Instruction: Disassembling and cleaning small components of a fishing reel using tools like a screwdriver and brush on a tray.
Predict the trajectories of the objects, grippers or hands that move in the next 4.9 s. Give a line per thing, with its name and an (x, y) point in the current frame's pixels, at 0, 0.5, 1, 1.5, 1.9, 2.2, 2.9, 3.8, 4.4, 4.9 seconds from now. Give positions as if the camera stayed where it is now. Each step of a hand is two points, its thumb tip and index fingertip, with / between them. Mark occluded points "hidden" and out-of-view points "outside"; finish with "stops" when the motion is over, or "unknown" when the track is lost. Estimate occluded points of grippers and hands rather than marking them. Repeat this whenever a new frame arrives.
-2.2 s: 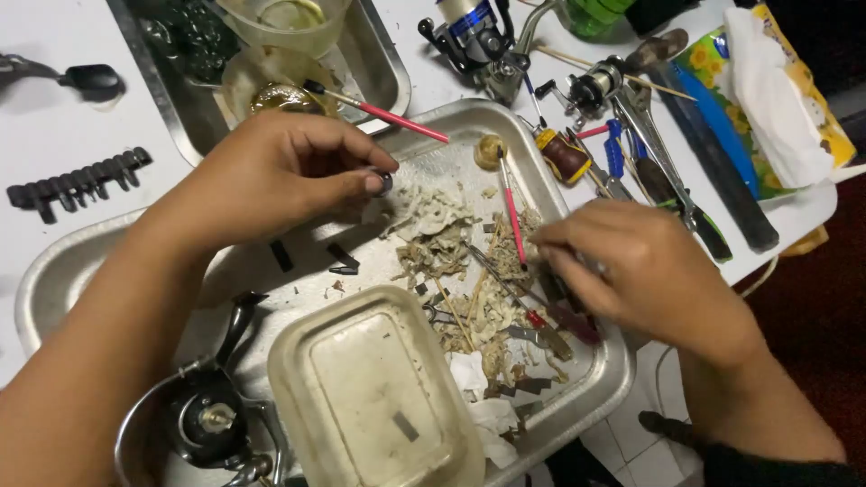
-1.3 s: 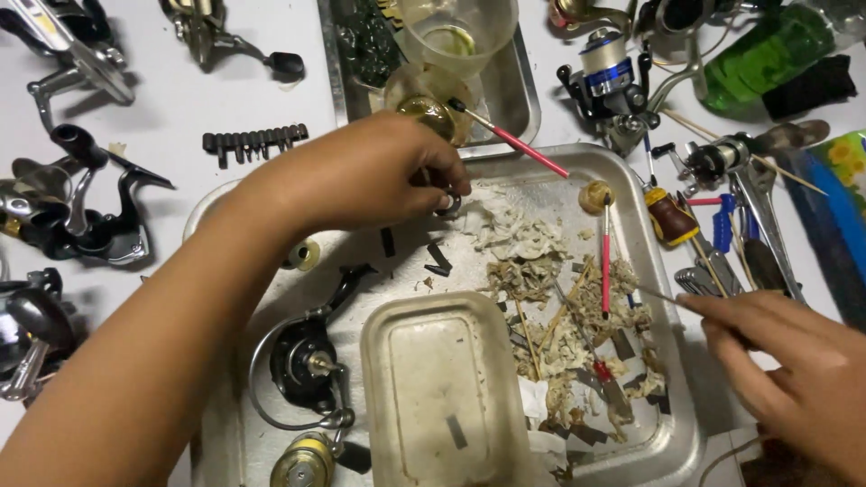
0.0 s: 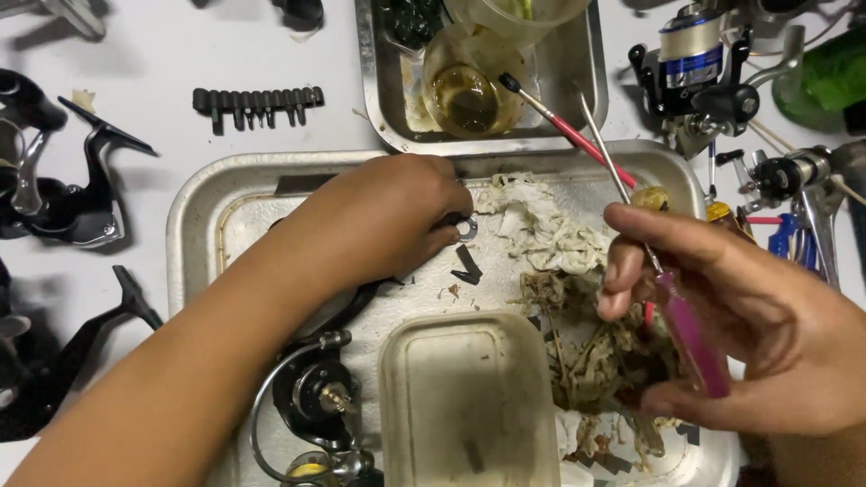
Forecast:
pink-handled screwdriver: (654, 262) (643, 189) (602, 185) (589, 183) (594, 179) (591, 179) stops
left hand: (454, 237)/(443, 230) (460, 235)/(453, 230) (459, 240)/(456, 235) (457, 236)/(466, 229) (460, 239)/(461, 234) (458, 239)/(466, 232) (457, 236)/(462, 235) (457, 237)/(461, 231) stops
right hand: (655, 404)/(617, 210) (603, 209)/(587, 204) (570, 197)/(591, 169) (559, 193)/(587, 170) (568, 188)/(593, 163) (570, 187)/(595, 164) (568, 181)/(591, 166) (573, 177)/(593, 166) (569, 174)/(591, 155) (569, 175)/(589, 159)

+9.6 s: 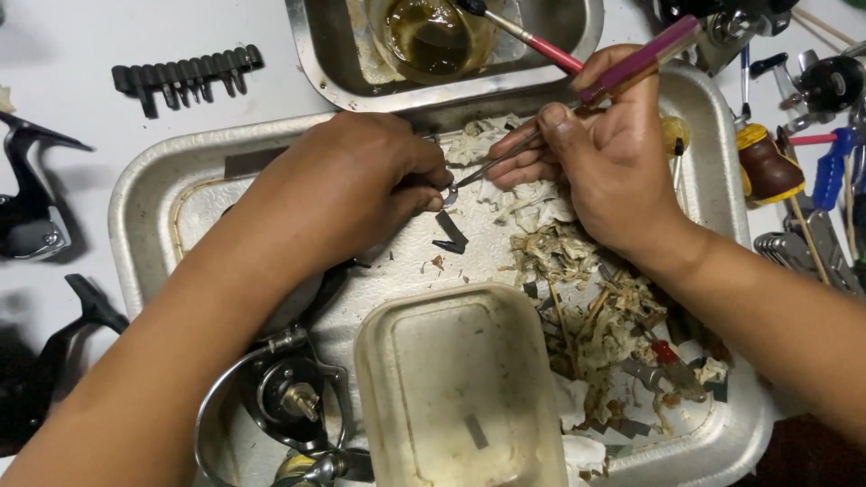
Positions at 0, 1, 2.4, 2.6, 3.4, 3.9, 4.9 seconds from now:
right hand: (548, 110)/(575, 87) (554, 106)/(580, 89) (548, 115)/(574, 96) (537, 119)/(571, 96) (542, 124)/(569, 106) (547, 116)/(574, 100) (544, 113)/(574, 99)

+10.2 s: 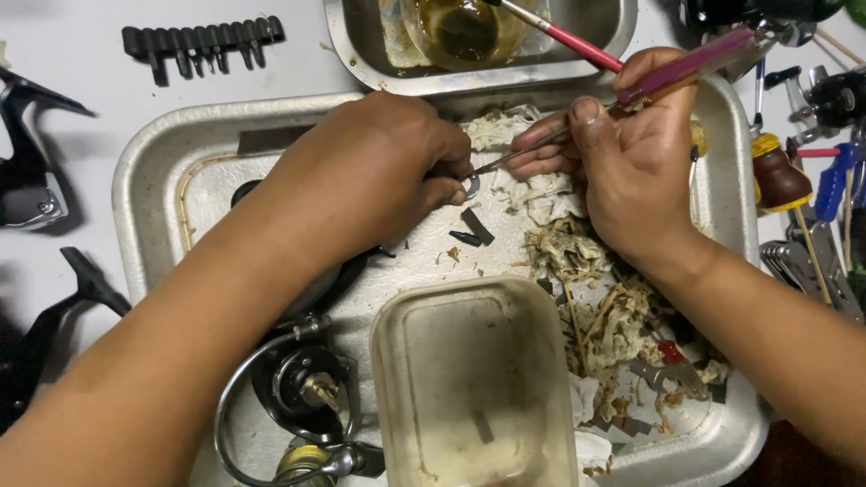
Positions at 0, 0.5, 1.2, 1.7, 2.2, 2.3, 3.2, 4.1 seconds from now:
pink-handled screwdriver: (613, 104) (614, 106) (616, 103) (648, 99) (618, 100) stops
right hand: (582, 102)/(613, 88) (583, 103)/(613, 92) (586, 101)/(614, 87) (615, 94)/(647, 85) (585, 101)/(617, 87) stops

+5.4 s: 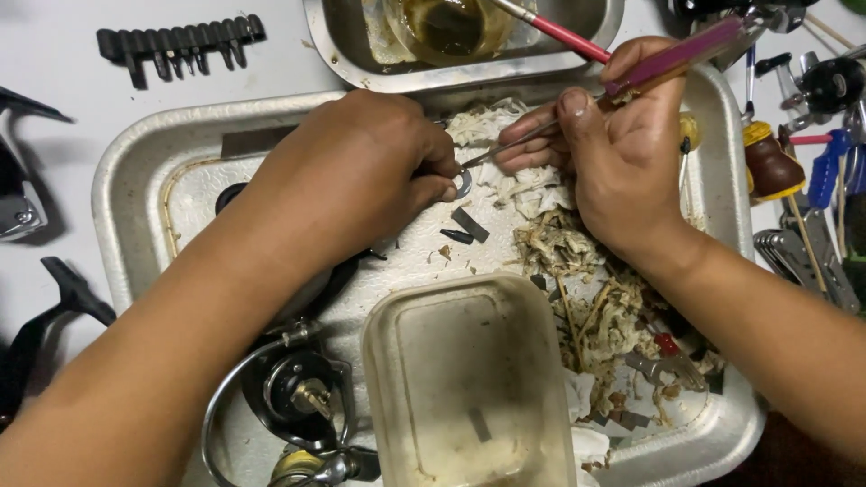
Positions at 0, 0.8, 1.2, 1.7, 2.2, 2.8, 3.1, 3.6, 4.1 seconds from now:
pink-handled screwdriver: (601, 96) (609, 89) (604, 95) (601, 96) (599, 101) (681, 93) (636, 141) (660, 191) (789, 191)
left hand: (442, 186)/(443, 184) (457, 203)/(446, 172) stops
right hand: (571, 92)/(601, 82) (574, 89)/(607, 74) (570, 92)/(598, 82) (569, 91)/(602, 83) (562, 97)/(597, 85) (608, 105)/(660, 58) (562, 160)/(553, 150) (759, 192)/(661, 187) (803, 248)/outside

